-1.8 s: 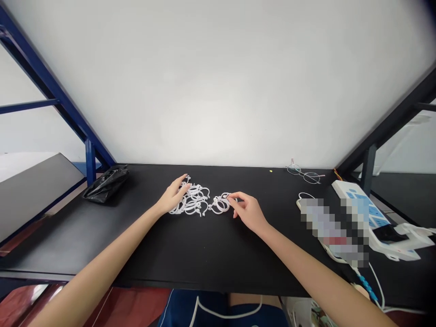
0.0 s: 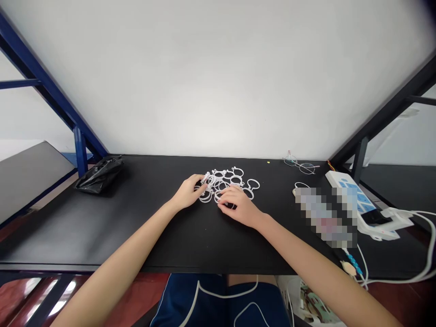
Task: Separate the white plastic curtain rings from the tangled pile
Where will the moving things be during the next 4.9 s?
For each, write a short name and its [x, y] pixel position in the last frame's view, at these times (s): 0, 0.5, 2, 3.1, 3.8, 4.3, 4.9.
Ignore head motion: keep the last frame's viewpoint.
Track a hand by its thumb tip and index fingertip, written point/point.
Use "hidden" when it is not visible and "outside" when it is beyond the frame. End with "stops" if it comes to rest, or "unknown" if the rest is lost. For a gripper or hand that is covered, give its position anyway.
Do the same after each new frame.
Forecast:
white plastic curtain ring: hidden [204, 176] [212, 193] [209, 199] [209, 207] [208, 207] [211, 203]
left hand: [208, 184]/[208, 180] [205, 177]/[207, 179] [212, 190]/[219, 195] [217, 197]/[215, 199] [203, 200]/[215, 207] [204, 199]/[215, 207] [221, 204]/[219, 200]
right hand: [220, 204]/[219, 209] [221, 198]/[231, 207] [221, 201]/[220, 194] [220, 204]/[220, 207] [216, 212]/[219, 219] [217, 211]/[220, 219] [222, 206]/[223, 211]

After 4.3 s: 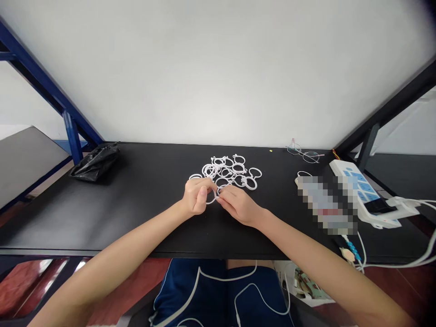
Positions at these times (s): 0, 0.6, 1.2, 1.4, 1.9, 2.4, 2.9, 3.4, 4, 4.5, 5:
white plastic curtain ring: [209, 195] [212, 191] [201, 173] [189, 164] [172, 166] [170, 168] [168, 170] stops
left hand: [205, 187]/[216, 196] [222, 193]/[220, 188] [206, 166]/[208, 173] [197, 162]/[193, 165] [180, 163]/[172, 166] [173, 164]/[171, 164] [183, 162]/[179, 164] [207, 178]/[197, 183] [208, 180]/[208, 180] [212, 183]/[210, 183] [210, 172]/[210, 175]
right hand: [218, 200]/[221, 208] [223, 194]/[225, 199] [228, 187]/[236, 199] [228, 186]/[244, 197] [240, 177]/[249, 193] [242, 182]/[243, 190] [243, 180]/[243, 189] [241, 182]/[242, 191] [237, 185]/[238, 194] [236, 186]/[237, 195] [228, 186]/[224, 182]

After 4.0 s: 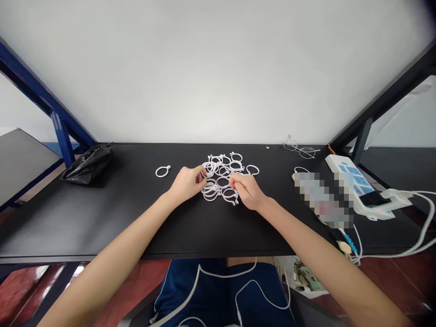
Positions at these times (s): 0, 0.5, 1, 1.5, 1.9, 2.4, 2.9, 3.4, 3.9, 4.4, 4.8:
white plastic curtain ring: [203, 175] [204, 176] [208, 172] [213, 174] [215, 177] stops
left hand: [206, 179]/[206, 179] [209, 182]/[207, 181] [207, 171]/[207, 173] [213, 173]/[212, 167] [219, 187]/[220, 171] [220, 190]/[220, 174] [220, 189]/[220, 173] [220, 188]/[220, 174] [220, 187]/[220, 172] stops
right hand: [235, 183]/[236, 192] [234, 184]/[235, 193] [225, 184]/[222, 180] [226, 180]/[223, 180] [226, 181]/[222, 180] [228, 183]/[223, 184] [229, 182]/[223, 183] [229, 182]/[224, 184] [229, 182]/[225, 184] [229, 181]/[224, 183] [229, 180]/[224, 180]

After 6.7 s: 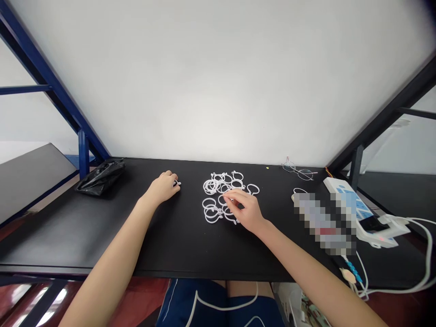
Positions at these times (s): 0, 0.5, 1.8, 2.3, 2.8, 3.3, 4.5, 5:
white plastic curtain ring: hidden hidden [213, 188] [215, 193] [214, 199] stops
left hand: [177, 185]/[178, 182] [192, 181]/[196, 182] [212, 192]/[216, 186] [220, 203]/[220, 186] [220, 206]/[217, 194] [220, 206]/[216, 197] [220, 206]/[218, 196] [220, 205]/[218, 195]

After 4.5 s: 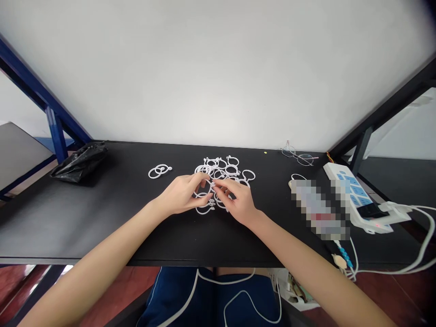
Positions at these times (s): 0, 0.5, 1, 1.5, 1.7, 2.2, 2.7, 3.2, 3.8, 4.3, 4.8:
left hand: [210, 193]/[208, 182] [210, 193]/[209, 181] [210, 193]/[208, 181] [211, 193]/[212, 183] [212, 193]/[212, 182] [212, 194]/[211, 178] [213, 195]/[211, 178] [209, 192]/[207, 184] [209, 192]/[207, 186] [214, 195]/[213, 193] [213, 189]/[212, 192]
right hand: [217, 189]/[211, 184] [216, 189]/[211, 184] [217, 189]/[211, 185] [217, 189]/[211, 185] [217, 188]/[212, 185] [217, 188]/[213, 186] [217, 188]/[213, 186] [215, 190]/[212, 187] [216, 190]/[211, 186] [219, 188]/[223, 198] [219, 188]/[220, 196]

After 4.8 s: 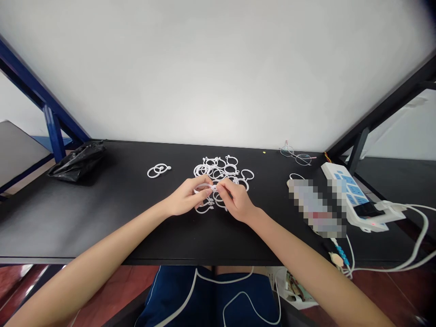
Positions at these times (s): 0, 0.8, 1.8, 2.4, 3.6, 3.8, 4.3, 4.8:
white plastic curtain ring: [204, 189] [204, 189] [205, 192] [205, 190] [174, 170] [174, 171] [175, 172] hidden
left hand: [212, 188]/[211, 191] [212, 192]/[210, 191] [214, 193]/[212, 194] [213, 192]/[211, 194] [176, 173]/[175, 171] stops
right hand: [218, 187]/[219, 195] [218, 188]/[218, 195] [217, 189]/[219, 196] [217, 188]/[219, 196] [204, 208]/[197, 209] [208, 204]/[197, 208] [212, 195]/[205, 198] [224, 184]/[218, 186]

